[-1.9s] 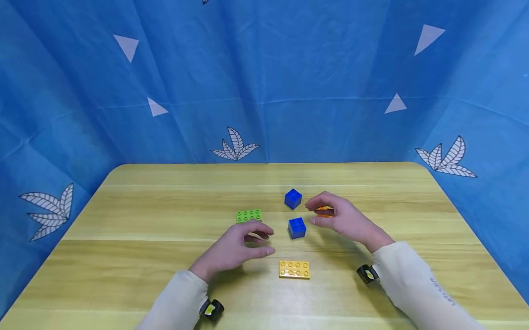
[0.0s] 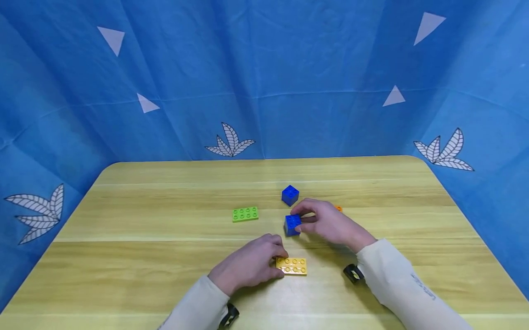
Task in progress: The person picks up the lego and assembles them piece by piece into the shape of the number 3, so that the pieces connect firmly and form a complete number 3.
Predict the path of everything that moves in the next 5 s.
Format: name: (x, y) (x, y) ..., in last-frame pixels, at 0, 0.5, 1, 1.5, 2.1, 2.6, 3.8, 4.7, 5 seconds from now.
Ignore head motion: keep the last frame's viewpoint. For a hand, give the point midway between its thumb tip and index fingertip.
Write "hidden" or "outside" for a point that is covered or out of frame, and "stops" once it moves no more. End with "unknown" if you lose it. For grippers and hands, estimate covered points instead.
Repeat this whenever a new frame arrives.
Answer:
blue square lego brick: (293, 225) (297, 227) (301, 234) (300, 245) (301, 254) (301, 258) stops
right hand: (295, 220) (299, 224) (300, 231) (300, 245) (299, 254) (300, 259) stops

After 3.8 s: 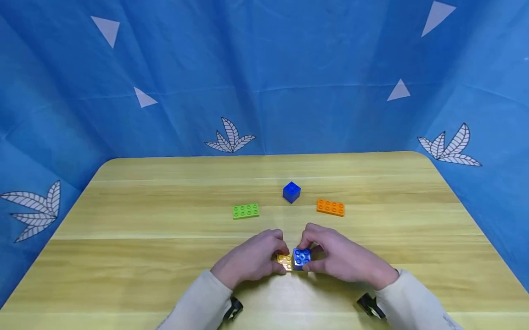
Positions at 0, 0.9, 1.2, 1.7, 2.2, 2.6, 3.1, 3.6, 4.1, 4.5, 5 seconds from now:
green flat lego plate: (246, 211) (246, 211) (246, 211) (246, 211) (246, 211) (247, 211) (247, 212) (246, 211) (247, 213) (253, 217) (261, 220)
left hand: (288, 263) (288, 263) (287, 256) (270, 220) (254, 205) (247, 210) (247, 212) (246, 212) (246, 215) (253, 219) (259, 223)

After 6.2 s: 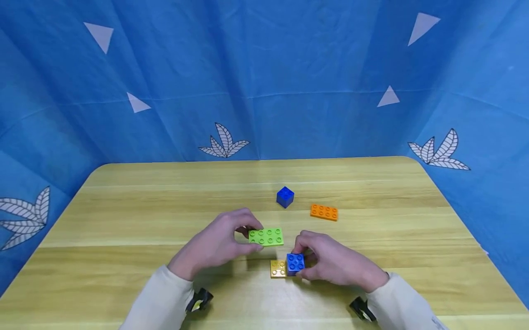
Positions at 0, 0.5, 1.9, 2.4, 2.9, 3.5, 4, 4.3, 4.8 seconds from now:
green flat lego plate: (266, 237) (274, 246) (287, 259) stops
left hand: (265, 239) (274, 249) (286, 262) (288, 262) (288, 262) (288, 263) (287, 262) (287, 261) (283, 249)

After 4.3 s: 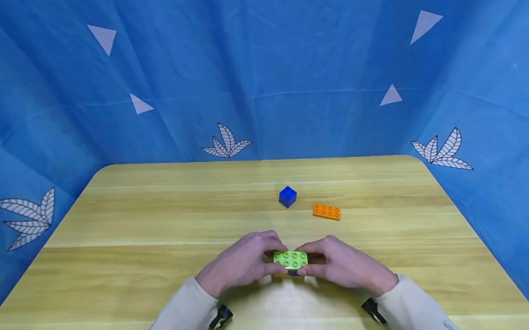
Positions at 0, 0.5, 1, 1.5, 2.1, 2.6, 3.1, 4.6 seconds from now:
left hand: (290, 261) (285, 249) (283, 217) (276, 199) (281, 188) (288, 190) (289, 193) (287, 203)

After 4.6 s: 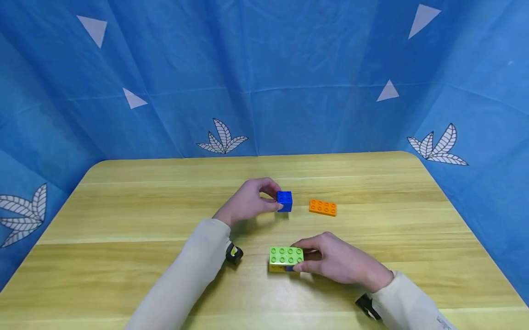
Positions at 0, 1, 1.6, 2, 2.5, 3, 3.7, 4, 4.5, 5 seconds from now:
blue square lego brick: (284, 202) (286, 211) (287, 217) (292, 225) (293, 239) (292, 244) (296, 250) stops
left hand: (283, 199) (284, 209) (287, 216) (290, 224) (292, 239) (291, 245) (297, 252) stops

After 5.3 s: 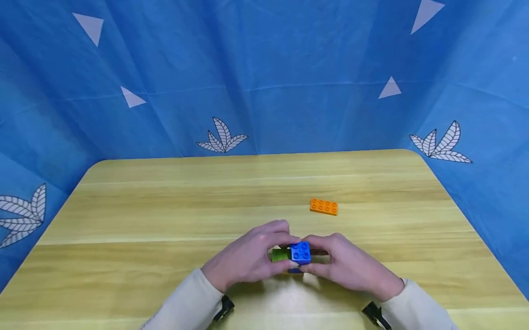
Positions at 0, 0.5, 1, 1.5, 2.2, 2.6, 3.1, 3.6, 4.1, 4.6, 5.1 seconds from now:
orange flat lego plate: (324, 206) (324, 206) (324, 206) (324, 206) (324, 206) (317, 202) (301, 197) (292, 198) (281, 201) (281, 214) (277, 214)
left hand: (302, 256) (297, 213) (308, 199) (317, 199) (321, 205) (314, 201) (298, 196) (288, 199) (277, 200) (277, 212) (273, 213)

